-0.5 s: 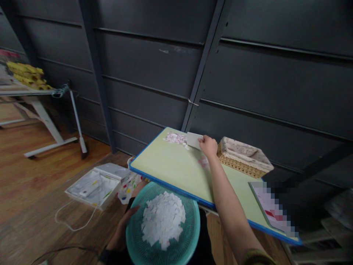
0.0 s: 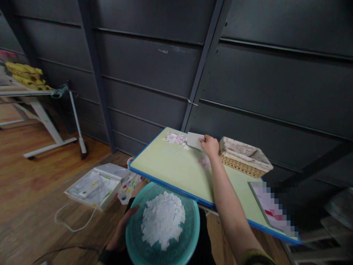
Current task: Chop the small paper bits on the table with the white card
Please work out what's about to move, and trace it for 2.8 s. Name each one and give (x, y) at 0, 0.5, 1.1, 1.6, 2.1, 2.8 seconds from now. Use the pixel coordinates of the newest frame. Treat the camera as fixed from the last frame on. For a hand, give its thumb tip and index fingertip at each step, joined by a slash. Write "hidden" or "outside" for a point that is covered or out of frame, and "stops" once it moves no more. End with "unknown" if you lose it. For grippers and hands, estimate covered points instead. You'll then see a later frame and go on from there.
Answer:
white card: (195, 141) (195, 143) (195, 143) (191, 141) (184, 147) (173, 160)
teal plastic basket of paper scraps: hidden (163, 223) (163, 223) (163, 222) (156, 220) (157, 215)
right hand: (201, 140)/(203, 142) (202, 140)/(204, 142) (200, 141)/(202, 144) (197, 142)/(199, 143) (192, 153)/(191, 149) (183, 165)/(181, 165)

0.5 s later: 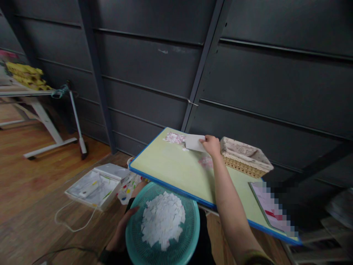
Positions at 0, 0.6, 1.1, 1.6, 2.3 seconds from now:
white card: (195, 143) (195, 143) (191, 142) (184, 147) (173, 160)
teal plastic basket of paper scraps: (163, 224) (163, 223) (163, 223) (156, 220) (157, 216)
right hand: (202, 140)/(204, 142) (200, 141)/(202, 144) (197, 142)/(199, 143) (192, 153)/(191, 149) (183, 165)/(181, 165)

